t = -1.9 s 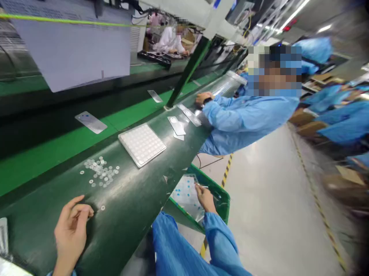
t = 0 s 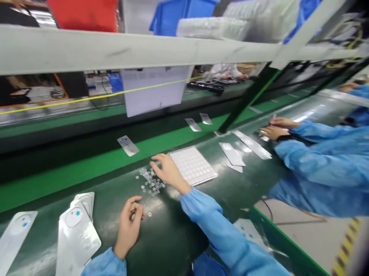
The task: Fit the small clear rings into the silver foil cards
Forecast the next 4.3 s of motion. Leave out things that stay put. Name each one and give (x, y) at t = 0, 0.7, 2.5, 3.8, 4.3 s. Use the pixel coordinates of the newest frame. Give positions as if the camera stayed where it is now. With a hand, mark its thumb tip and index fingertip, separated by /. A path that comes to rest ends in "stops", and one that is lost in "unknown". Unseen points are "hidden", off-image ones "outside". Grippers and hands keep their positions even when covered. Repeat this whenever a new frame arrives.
silver foil card: (128, 146) (121, 209) (140, 227) (235, 160) (235, 160)
silver foil card: (193, 124) (193, 124) (193, 124) (158, 139) (143, 216)
left hand: (143, 205)/(141, 199) (114, 196)/(118, 191) (137, 204)/(138, 203) (129, 198)/(133, 191) (126, 205)/(127, 203)
right hand: (155, 162)/(156, 159) (128, 218)/(133, 222) (215, 222)/(214, 220) (154, 150)/(156, 149) (146, 223)/(146, 222)

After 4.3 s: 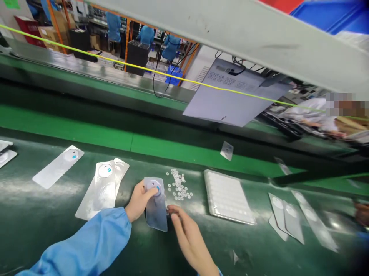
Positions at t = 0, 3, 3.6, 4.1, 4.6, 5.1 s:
silver foil card: (156, 203) (284, 204) stops
silver foil card: (227, 150) (198, 134) (156, 208) (160, 216) (161, 213) (163, 211)
left hand: (161, 188)/(157, 186) (163, 186)/(163, 179) (166, 192)/(165, 184) (169, 202)/(170, 188) (168, 198)/(169, 186) (174, 197)/(168, 186)
right hand: (172, 214)/(166, 212) (193, 146)/(194, 144) (179, 212)/(177, 201) (170, 200)/(162, 196) (194, 200)/(193, 204) (239, 257)/(227, 250)

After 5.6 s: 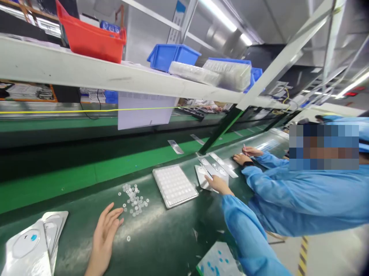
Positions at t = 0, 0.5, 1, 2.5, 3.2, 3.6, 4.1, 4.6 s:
silver foil card: (175, 146) (170, 144) (147, 178) (133, 256) (128, 265) (129, 265) (131, 267) (132, 270)
right hand: (203, 170)/(205, 173) (171, 148)/(175, 146) (152, 189)/(161, 177) unknown

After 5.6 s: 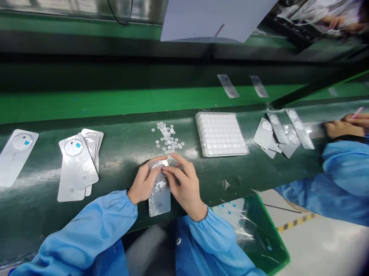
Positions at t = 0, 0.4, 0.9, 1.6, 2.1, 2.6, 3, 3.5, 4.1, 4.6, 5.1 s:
silver foil card: (159, 188) (159, 188) (157, 185) (197, 158) (268, 130) stops
silver foil card: (228, 86) (228, 86) (228, 86) (228, 86) (228, 86) (188, 83) (151, 172) (152, 174) (156, 180) stops
left hand: (160, 166)/(167, 159) (160, 164)/(165, 156) (167, 164)/(160, 151) (165, 161)/(163, 152) (169, 162)/(165, 172) (156, 155)/(159, 151) (153, 154)/(155, 152) (164, 164)/(157, 162) (159, 163)/(159, 165) (160, 162)/(160, 167) (158, 159)/(162, 160)
right hand: (167, 170)/(162, 170) (179, 169)/(177, 174) (254, 222)/(258, 225) (238, 167)/(219, 169) (260, 80)/(271, 70) (190, 81)/(191, 93) (162, 180)/(157, 179) (162, 162)/(156, 152) (165, 162)/(157, 157) (165, 163)/(158, 162) (223, 170)/(219, 171)

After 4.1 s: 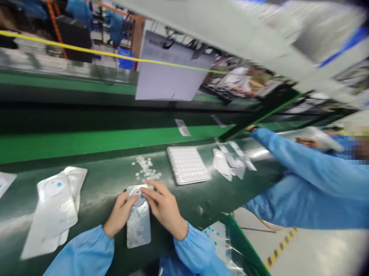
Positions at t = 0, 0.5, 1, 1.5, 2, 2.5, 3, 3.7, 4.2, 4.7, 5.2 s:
silver foil card: (138, 216) (140, 218) (139, 217) (132, 211) (227, 158) (223, 155) stops
silver foil card: (182, 127) (182, 127) (182, 127) (182, 127) (182, 127) (162, 127) (151, 124) (146, 160) (139, 205) (141, 213) (142, 213)
left hand: (140, 197)/(141, 199) (140, 197)/(142, 201) (138, 193)/(143, 193) (143, 191)/(140, 190) (150, 193)/(155, 188) stops
right hand: (145, 196)/(138, 191) (145, 197)/(139, 196) (190, 198)/(189, 200) (215, 218)/(207, 216) (232, 155)/(227, 162) (161, 130)/(166, 129) (151, 129)/(154, 128) unknown

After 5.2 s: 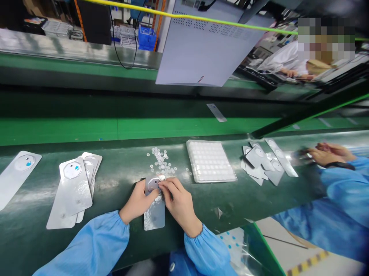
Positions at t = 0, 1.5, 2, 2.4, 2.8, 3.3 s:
silver foil card: (154, 203) (265, 154) (255, 154) stops
silver foil card: (217, 113) (217, 113) (205, 102) (190, 134) (154, 207) (145, 216)
left hand: (161, 189)/(161, 187) (183, 192)/(182, 186) unknown
right hand: (163, 186)/(157, 185) (277, 152)/(272, 158) (198, 110)/(202, 109) unknown

